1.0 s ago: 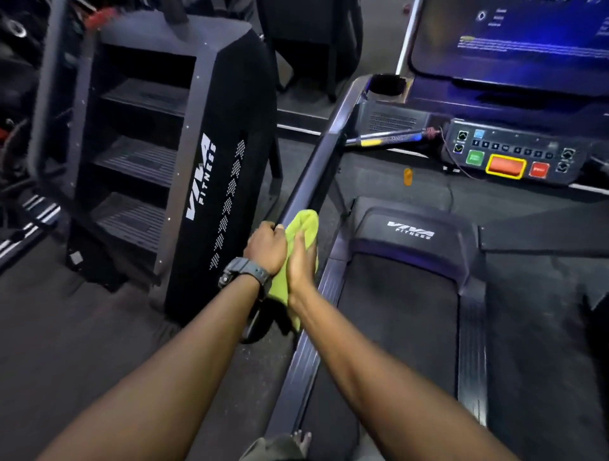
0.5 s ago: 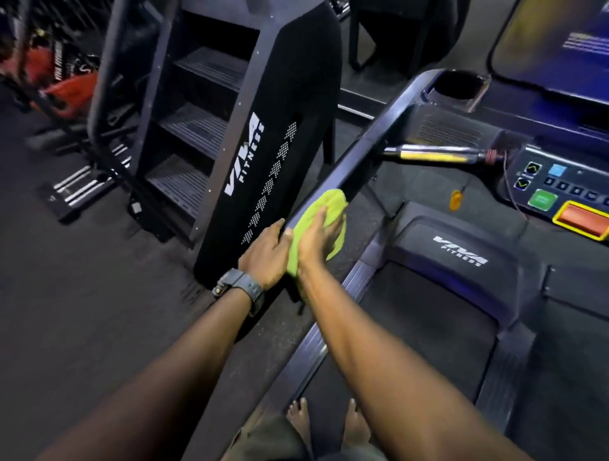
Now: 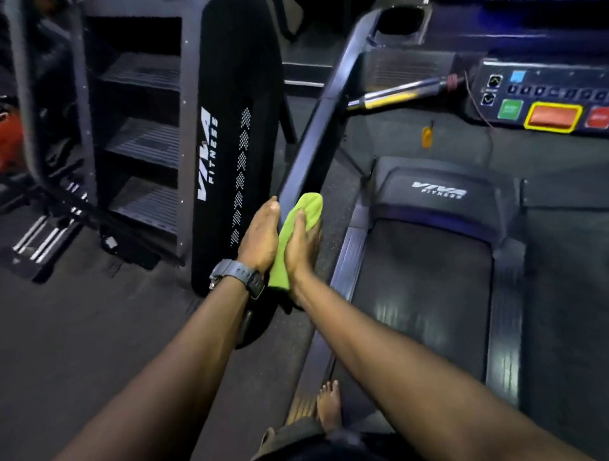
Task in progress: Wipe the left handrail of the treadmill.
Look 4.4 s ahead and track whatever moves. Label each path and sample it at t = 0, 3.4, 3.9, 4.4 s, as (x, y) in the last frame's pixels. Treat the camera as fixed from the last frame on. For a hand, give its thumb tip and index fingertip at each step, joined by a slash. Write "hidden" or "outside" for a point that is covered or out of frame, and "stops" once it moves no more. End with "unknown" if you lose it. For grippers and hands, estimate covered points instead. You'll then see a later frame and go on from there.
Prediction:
lime green cleaning cloth: (297, 236) (330, 161) outside (410, 96)
left hand: (278, 201)/(282, 203) (323, 89)/(330, 105) (363, 38)/(373, 68) (369, 72)/(362, 70)
right hand: (298, 211)/(314, 209) (323, 150)/(325, 136) (412, 43)/outside (400, 111)/(379, 77)

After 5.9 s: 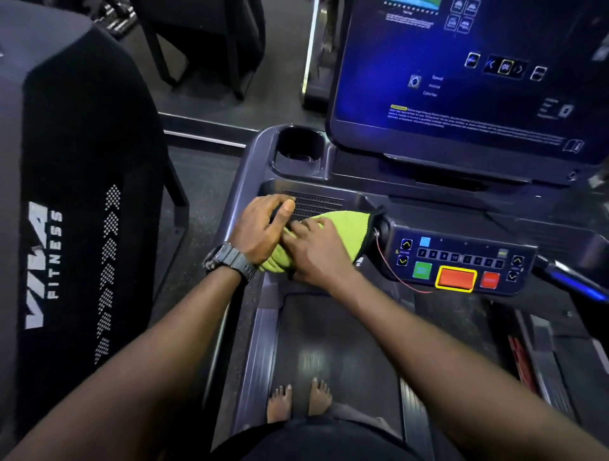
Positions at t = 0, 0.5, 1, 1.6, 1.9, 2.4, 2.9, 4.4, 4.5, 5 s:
lime green cleaning cloth: (322, 240) (321, 243) (336, 281) (295, 246) (302, 245) (318, 284) (353, 206) (334, 195) (314, 190) (313, 182)
left hand: (287, 200)/(291, 201) (291, 200)/(294, 205) (293, 201)/(291, 206) (290, 198)/(287, 208) (293, 198)/(286, 211) (295, 202)/(292, 210) (271, 191)/(269, 182) (277, 158)/(275, 162) (274, 155)/(273, 161) (258, 147)/(263, 154)
right hand: (291, 273)/(283, 236) (319, 266)/(294, 237) (346, 279)/(337, 267) (332, 268)/(307, 255) (328, 240)/(307, 232) (331, 277)/(319, 263) (325, 229)/(340, 201) (334, 216)/(311, 211) (303, 194)/(296, 191) (294, 181)/(278, 177)

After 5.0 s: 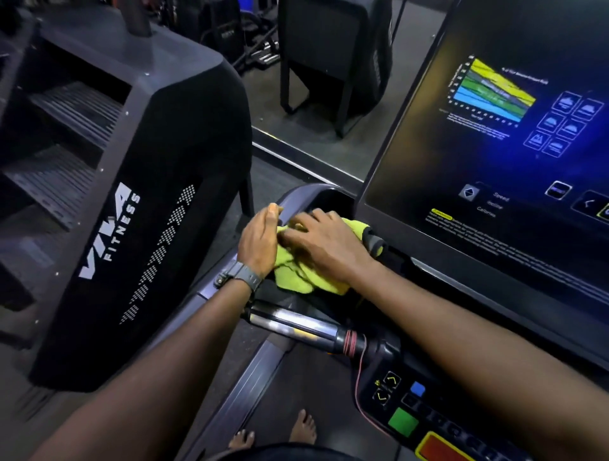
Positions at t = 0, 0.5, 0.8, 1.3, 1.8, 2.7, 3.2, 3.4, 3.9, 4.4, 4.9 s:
lime green cleaning cloth: (322, 257) (324, 246) (324, 228) (337, 246) (349, 255) (318, 253) (323, 223) (349, 237) (341, 254) (341, 265) (366, 297)
left hand: (271, 207)/(284, 211) (277, 193)/(287, 196) (299, 194)/(301, 188) (296, 196)/(308, 192) (295, 198)/(313, 196) (281, 186)/(298, 187) (288, 189)/(295, 183) (293, 194)/(300, 188) (288, 192)/(303, 191) (307, 202)/(322, 215) (311, 241)/(318, 251)
right hand: (301, 250)/(287, 239) (306, 241)/(297, 215) (306, 212)/(308, 190) (304, 254)/(311, 219) (316, 240)/(325, 217) (286, 254)/(291, 218) (292, 207)/(296, 196) (318, 219)/(324, 210) (307, 244)/(310, 219) (313, 279)/(304, 265) (350, 311)/(328, 301)

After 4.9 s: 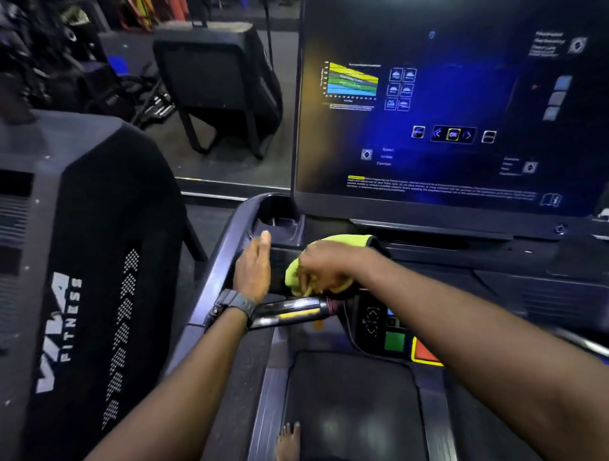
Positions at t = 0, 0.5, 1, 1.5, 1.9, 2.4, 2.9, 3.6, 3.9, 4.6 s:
lime green cleaning cloth: (329, 262) (478, 296) (492, 302) (465, 305) (507, 311) outside (589, 358) (589, 374) (559, 352) (548, 359)
left hand: (269, 236)/(278, 245) (391, 258)/(382, 254) (404, 266)/(383, 251) (421, 273)/(403, 256) (509, 305)/(486, 287) (599, 314)/(573, 305) outside/(587, 298) outside/(592, 315) outside/(581, 310) outside/(584, 310)
right hand: (322, 278)/(302, 280) (420, 300)/(423, 275) (430, 288)/(443, 269) (418, 290)/(434, 271) (495, 303)/(500, 286) outside (567, 335)/(568, 321) outside outside/(579, 338) outside/(562, 338)

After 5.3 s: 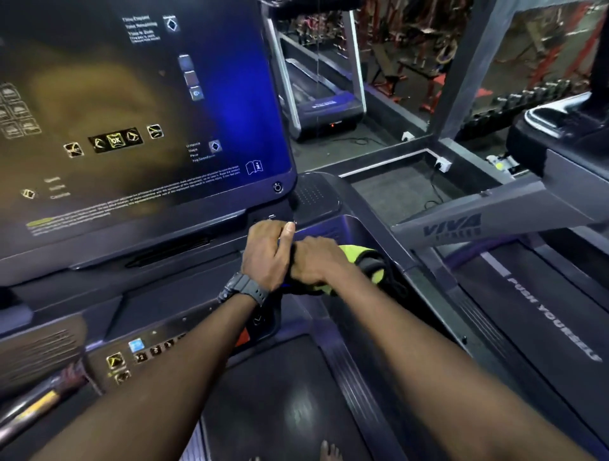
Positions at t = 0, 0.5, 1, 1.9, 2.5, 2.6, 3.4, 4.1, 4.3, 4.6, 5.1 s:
lime green cleaning cloth: (350, 268) (332, 261) (324, 234) (354, 213) (327, 181) (331, 196) (339, 217) (335, 222) (329, 212) (351, 200) (388, 240)
left hand: (287, 219)/(285, 245) (277, 213)/(285, 234) (257, 206)/(267, 223) (302, 208)/(297, 215) (312, 212)/(302, 212) (310, 211)/(302, 212) (293, 211)/(288, 214) (314, 216)/(303, 219) (316, 218)/(296, 210) (329, 222)/(308, 211) (354, 254)/(351, 251)
right hand: (288, 263)/(292, 256) (312, 265)/(313, 243) (316, 251)/(296, 251) (353, 236)/(336, 242) (298, 200)/(297, 173) (304, 215)/(298, 187) (333, 240)/(309, 229) (343, 235)/(324, 240) (339, 225)/(311, 215) (350, 220)/(340, 189) (379, 263)/(383, 224)

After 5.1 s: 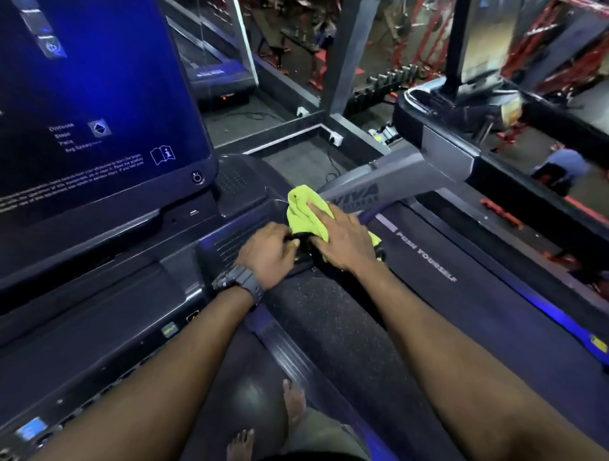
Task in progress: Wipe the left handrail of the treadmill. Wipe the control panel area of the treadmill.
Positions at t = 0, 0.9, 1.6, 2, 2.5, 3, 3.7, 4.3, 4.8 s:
lime green cleaning cloth: (324, 221) (377, 261) (401, 285) (390, 280) (404, 297) (442, 336) (494, 386) (511, 403) outside
left hand: (296, 241)/(290, 237) (363, 207)/(359, 218) (384, 225)/(384, 227) (383, 218)/(384, 229) (386, 210)/(392, 227) (401, 253)/(401, 247) (428, 325)/(422, 297) (417, 339)/(428, 310) (446, 386)/(452, 341)
right hand: (318, 245)/(317, 206) (352, 263)/(365, 235) (368, 277)/(384, 255) (366, 276)/(378, 247) (386, 298)/(392, 259) (411, 327)/(434, 294) (470, 386)/(487, 347) (488, 413)/(498, 363) (508, 443)/(532, 401)

